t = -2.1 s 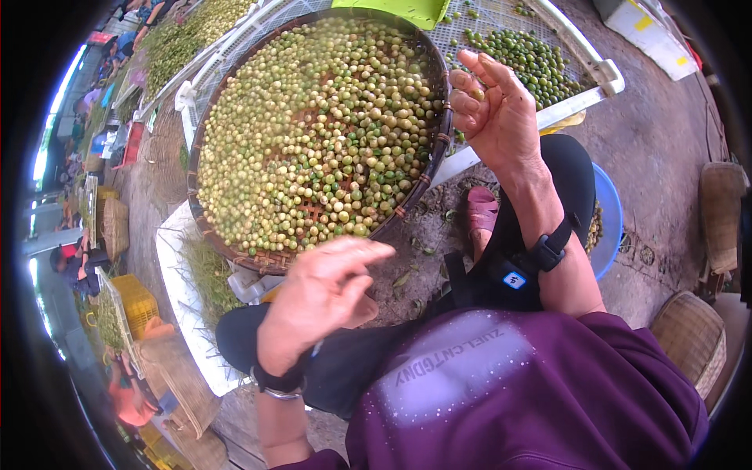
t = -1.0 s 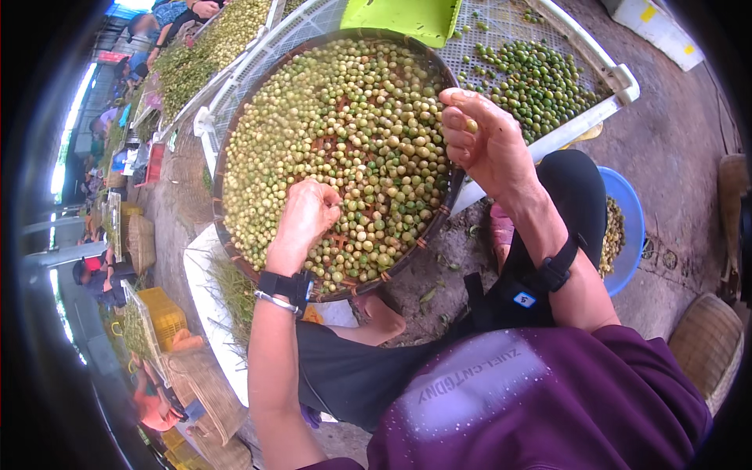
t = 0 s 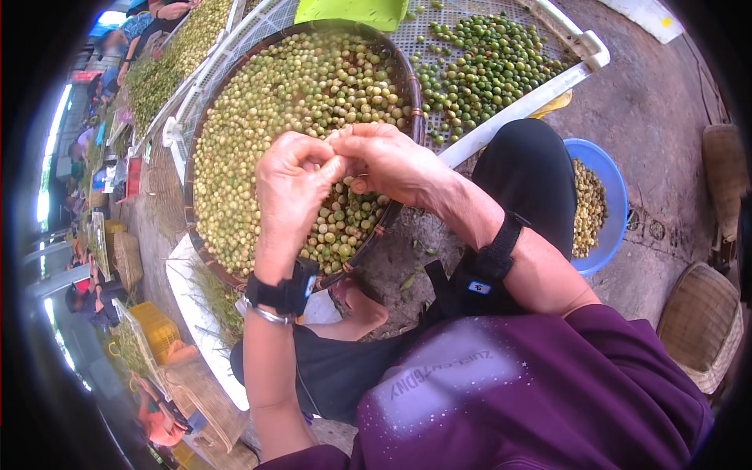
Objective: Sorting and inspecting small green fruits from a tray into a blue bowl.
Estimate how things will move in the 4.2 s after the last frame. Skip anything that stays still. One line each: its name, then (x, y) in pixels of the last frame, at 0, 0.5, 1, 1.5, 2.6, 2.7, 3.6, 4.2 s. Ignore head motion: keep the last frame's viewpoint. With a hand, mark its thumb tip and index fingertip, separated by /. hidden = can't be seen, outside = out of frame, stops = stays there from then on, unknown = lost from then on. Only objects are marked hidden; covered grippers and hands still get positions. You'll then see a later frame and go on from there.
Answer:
handful of small pale green fruits: (356, 176) (360, 151) (363, 150) (358, 155) (365, 143) stops
left hand: (338, 157)/(333, 154) (289, 186)/(286, 182) (320, 181)/(321, 165) (279, 166)/(279, 156) (293, 128)/(289, 123) (294, 126)/(290, 121) (307, 135)/(307, 129) (198, 325)/(192, 318)
right hand: (334, 137)/(330, 149) (340, 128)/(335, 134) (342, 129)/(337, 134) (343, 132)/(336, 141) (356, 116)/(345, 129) (359, 114)/(347, 129) (352, 116)/(343, 120) (358, 110)/(347, 121)

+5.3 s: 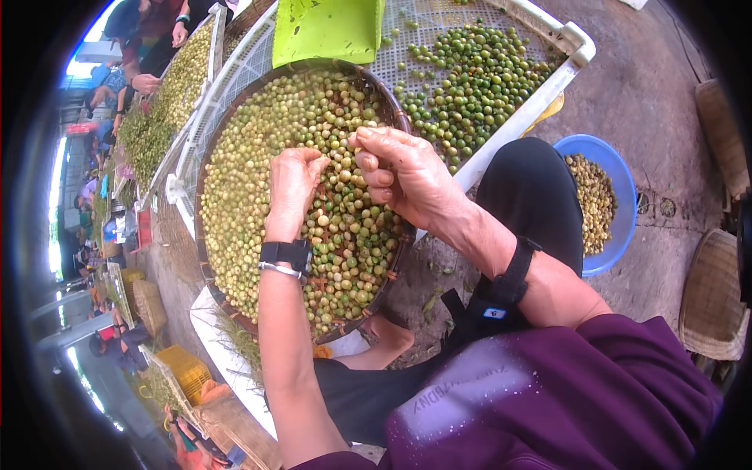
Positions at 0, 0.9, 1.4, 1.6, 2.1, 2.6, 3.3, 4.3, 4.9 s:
handful of small pale green fruits: hidden (373, 176) (377, 169) (381, 170) (373, 166) (367, 165) (356, 186) (356, 243) hidden
small pale green fruit: hidden hidden hidden (337, 144) (297, 175) (320, 173) hidden hidden hidden
left hand: (325, 162)/(317, 157) (329, 167)/(334, 165) (337, 155)/(332, 150) (338, 152)/(333, 138) (294, 179)/(290, 165) (332, 175)/(330, 174) (344, 216)/(348, 197) (264, 286)/(259, 276) (235, 314)/(221, 300)
right hand: (365, 135)/(357, 145) (358, 136)/(348, 155) (360, 136)/(358, 140) (362, 136)/(357, 143) (385, 116)/(348, 146) (385, 115)/(344, 144) (367, 137)/(324, 164) (325, 236)/(319, 230) (596, 28)/(583, 26)

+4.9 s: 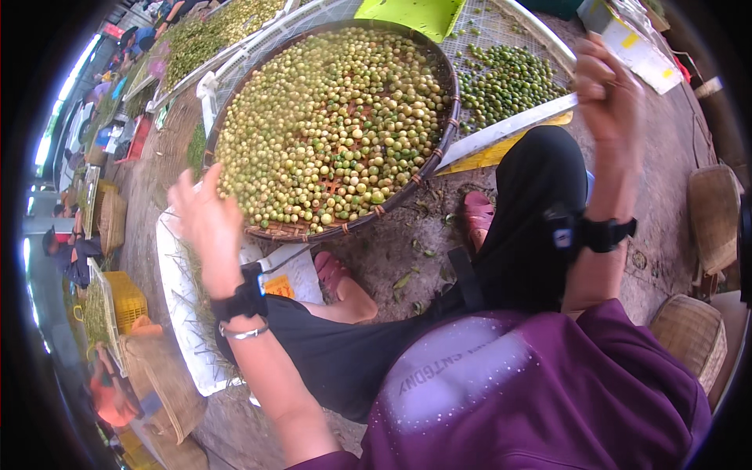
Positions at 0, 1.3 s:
left hand: (225, 198)/(220, 178) (344, 156)/(343, 150)
right hand: (600, 48)/(593, 45) (345, 140)/(341, 154)

